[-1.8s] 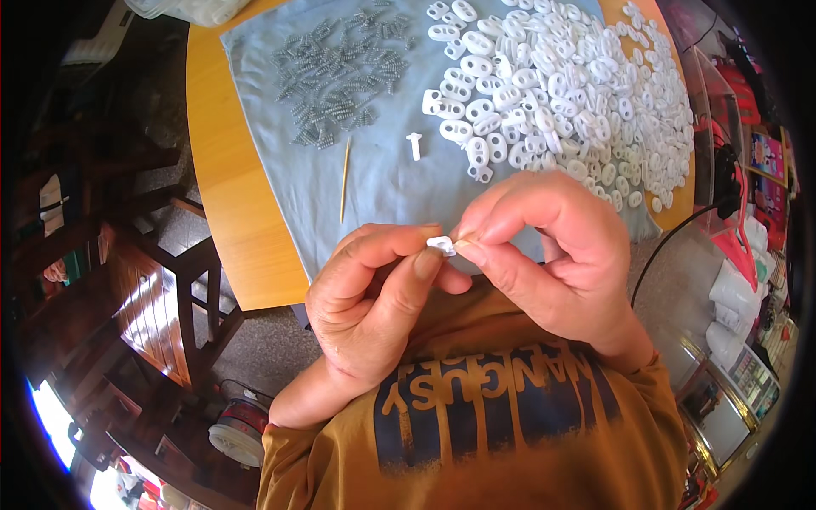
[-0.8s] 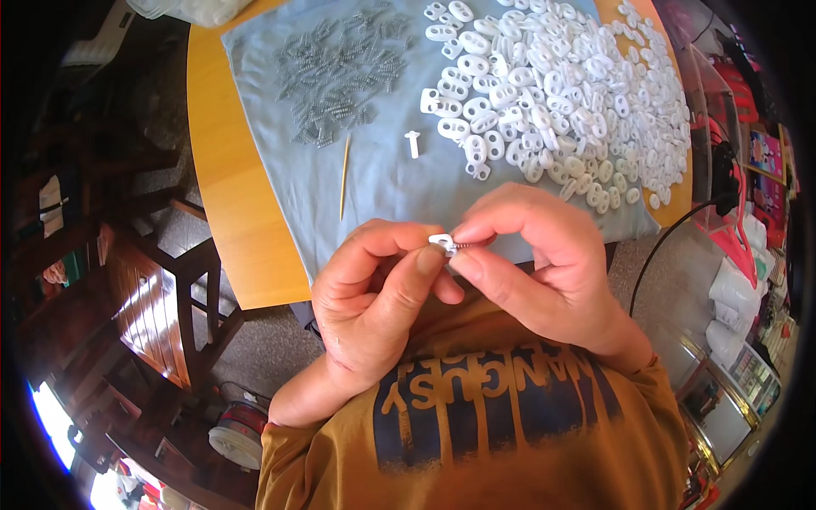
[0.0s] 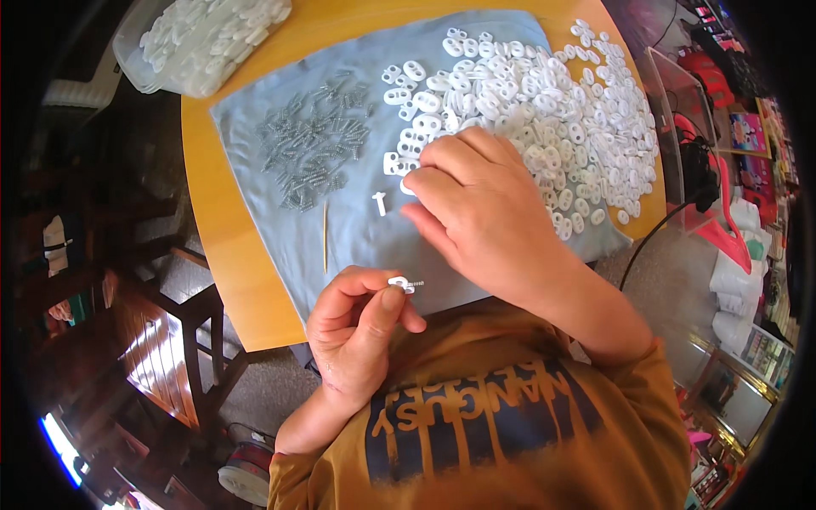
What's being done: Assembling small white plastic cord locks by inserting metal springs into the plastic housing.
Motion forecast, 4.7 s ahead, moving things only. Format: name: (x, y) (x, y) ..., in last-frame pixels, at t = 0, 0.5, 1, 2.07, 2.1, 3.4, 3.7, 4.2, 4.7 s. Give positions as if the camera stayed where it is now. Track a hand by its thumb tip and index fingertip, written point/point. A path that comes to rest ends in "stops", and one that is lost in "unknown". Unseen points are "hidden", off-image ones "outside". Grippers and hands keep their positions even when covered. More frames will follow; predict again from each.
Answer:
small white cord lock plunger: (400, 284) (387, 282) (398, 277) (401, 287) (402, 285) (417, 286) (423, 296) (431, 296) (435, 298)
white oval cord lock housing: (409, 185) (429, 216) (426, 262) (438, 277) (436, 276) (418, 276) (424, 286) stops
left hand: (390, 294)/(393, 281) (373, 289)/(376, 276) (382, 289)/(385, 252) (384, 296)/(384, 267) (386, 296)/(387, 267) (407, 303)/(397, 253) (414, 312)/(403, 253) (421, 315)/(411, 247) (424, 321)/(410, 259)
right hand: (428, 205)/(423, 187) (435, 222)/(435, 203) (443, 245)/(413, 234) (450, 274)/(423, 256) (450, 275)/(424, 256) (432, 295)/(402, 252) (439, 300)/(407, 258) (444, 303)/(411, 255) (438, 312)/(409, 249)

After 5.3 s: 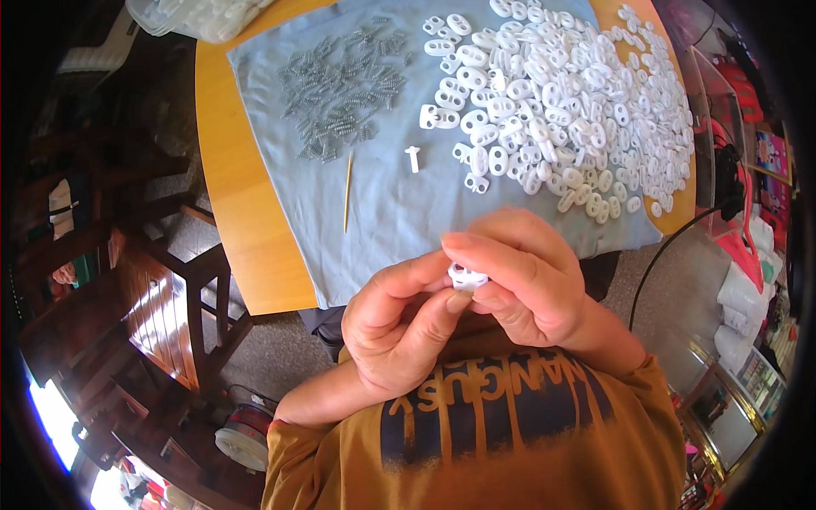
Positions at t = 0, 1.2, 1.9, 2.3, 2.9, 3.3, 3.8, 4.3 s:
left hand: (452, 306)/(443, 251) outside (405, 130)/(419, 104) (407, 228)/(427, 197) (414, 267)/(432, 237) (420, 267)/(439, 237) (426, 270)/(441, 239) (431, 273)/(443, 238)
right hand: (466, 290)/(448, 235) (443, 262)/(439, 245) (445, 263)/(437, 244) (450, 259)/(441, 242) (421, 119)/(422, 113) (442, 126)/(425, 108) (392, 135)/(402, 132) (384, 132)/(387, 124)

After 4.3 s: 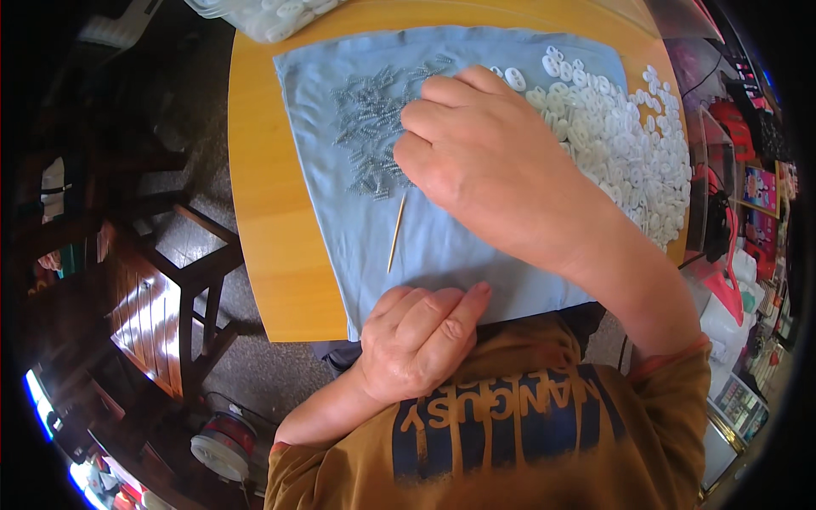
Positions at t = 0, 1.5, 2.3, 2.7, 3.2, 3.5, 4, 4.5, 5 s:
small white cord lock plunger: hidden (479, 317) (478, 316) (481, 317) (484, 318) (485, 317) (481, 317) (475, 306) (459, 302)
small metal spring: hidden (491, 315) (493, 317) (494, 318) (497, 320) (498, 317) (491, 310) (483, 304) (469, 300)
left hand: (459, 313)/(480, 285) (464, 332)/(462, 304) (465, 326)/(468, 313) (466, 330)/(468, 310) (471, 333)/(474, 309) (470, 332)/(469, 306) (469, 334)/(472, 317) (460, 321)/(453, 299) (445, 318)/(437, 295)
right hand: (435, 179)/(442, 173) (505, 315)/(508, 304) (502, 316)/(510, 318) (508, 313)/(515, 317) (508, 324)/(521, 319) (507, 331)/(515, 311) (492, 319)/(505, 316) (498, 307)/(505, 294) (510, 185)/(514, 185)

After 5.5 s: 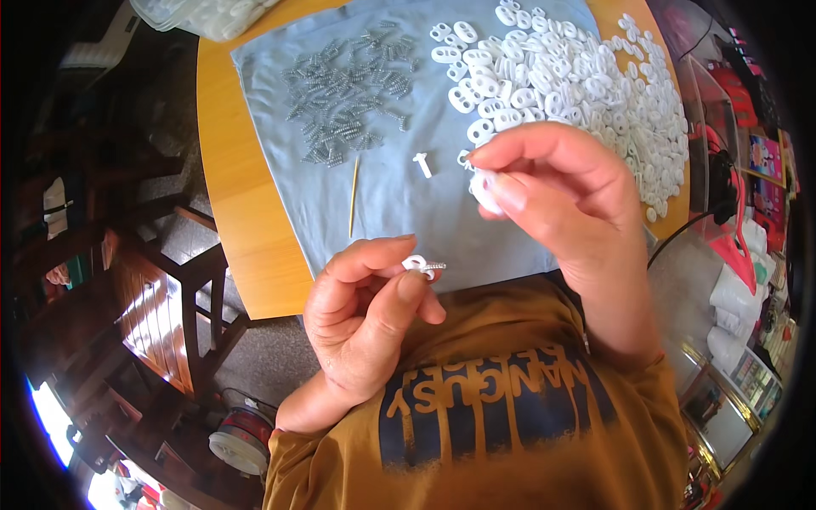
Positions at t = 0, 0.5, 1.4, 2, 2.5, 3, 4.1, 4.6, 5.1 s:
small white cord lock plunger: (418, 266) (436, 260) (435, 251) (442, 252) (442, 258) (444, 251) (465, 258) (479, 281) (485, 292)
small metal spring: (436, 266) (453, 256) (450, 247) (453, 250) (452, 254) (452, 246) hidden hidden hidden
white oval cord lock housing: (486, 193) (484, 232) (474, 238) (466, 244) (463, 246) (463, 237) (488, 244) (497, 266) (496, 278)
left hand: (407, 284)/(395, 240) (428, 277)/(422, 240) (426, 267)/(419, 236) (437, 269)/(431, 239) (437, 273)/(430, 248) (439, 269)/(432, 246) (449, 286)/(438, 207) (460, 311)/(455, 241) (466, 318)/(461, 253)
right hand: (495, 191)/(477, 171) (506, 228)/(472, 204) (493, 227)/(462, 219) (476, 246)/(465, 219) (474, 240)/(458, 217) (469, 249)/(473, 228) (493, 262)/(479, 218) (486, 302)/(480, 233) (500, 316)/(475, 252)

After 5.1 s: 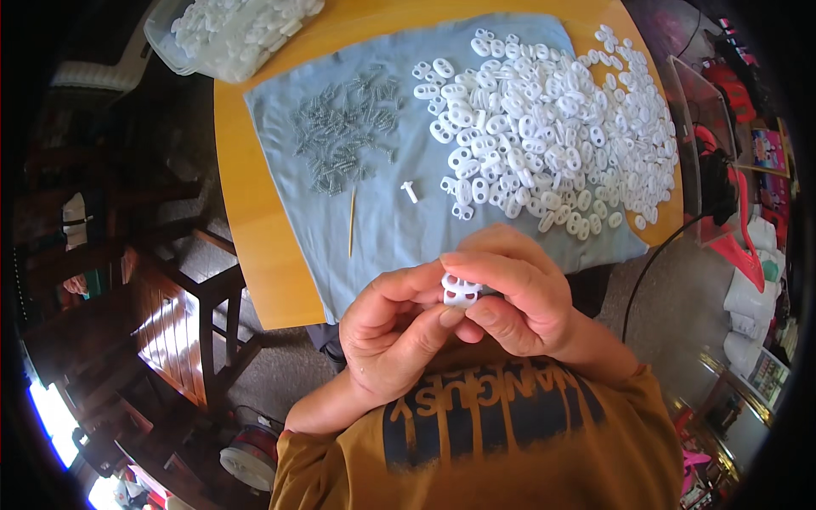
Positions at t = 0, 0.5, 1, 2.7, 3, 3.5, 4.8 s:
small white cord lock plunger: (459, 297) (449, 294) (443, 270) hidden hidden hidden hidden
white oval cord lock housing: (462, 283) (451, 290) (446, 262) hidden hidden hidden hidden
left hand: (445, 322)/(437, 264) (440, 316)/(432, 285) (433, 279)/(438, 251) (484, 205)/(524, 183) (500, 199)/(523, 182) (512, 178)/(529, 161) (517, 178)/(528, 159)
right hand: (471, 317)/(446, 262) (455, 303)/(434, 270) (455, 278)/(441, 242) (422, 360)/(446, 340) (423, 354)/(442, 337) (426, 348)/(440, 333) (419, 342)/(429, 325)

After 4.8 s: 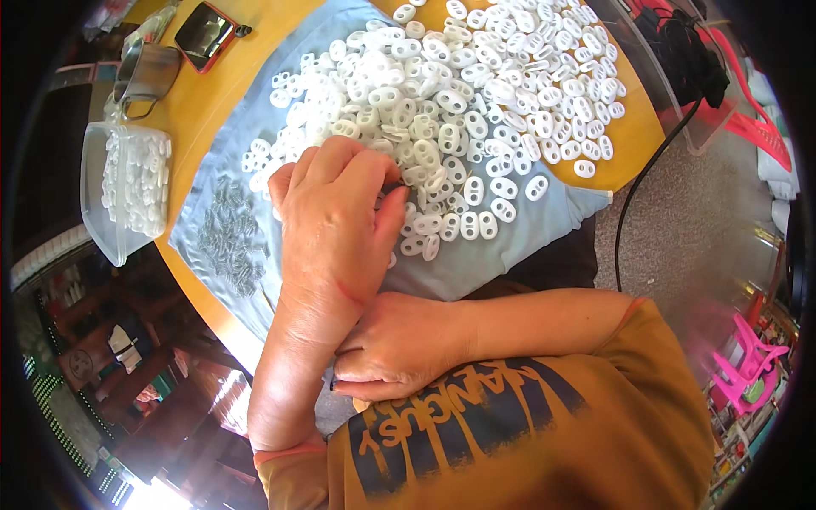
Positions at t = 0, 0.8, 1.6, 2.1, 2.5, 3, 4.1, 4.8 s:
small metal spring: hidden hidden (259, 257) (271, 249) (256, 257) (264, 253) (267, 244) (276, 256)
left hand: (390, 201)/(386, 178) (392, 188)/(399, 176) (335, 343)/(316, 340) (341, 349)/(322, 349) (344, 348)/(325, 349) stops
right hand: (349, 392)/(363, 371) (344, 390)/(357, 371) (310, 280)/(284, 275) (315, 249)/(278, 237) (307, 256)/(269, 251) (304, 249)/(277, 248) (323, 254)/(272, 241) (320, 267)/(276, 253)

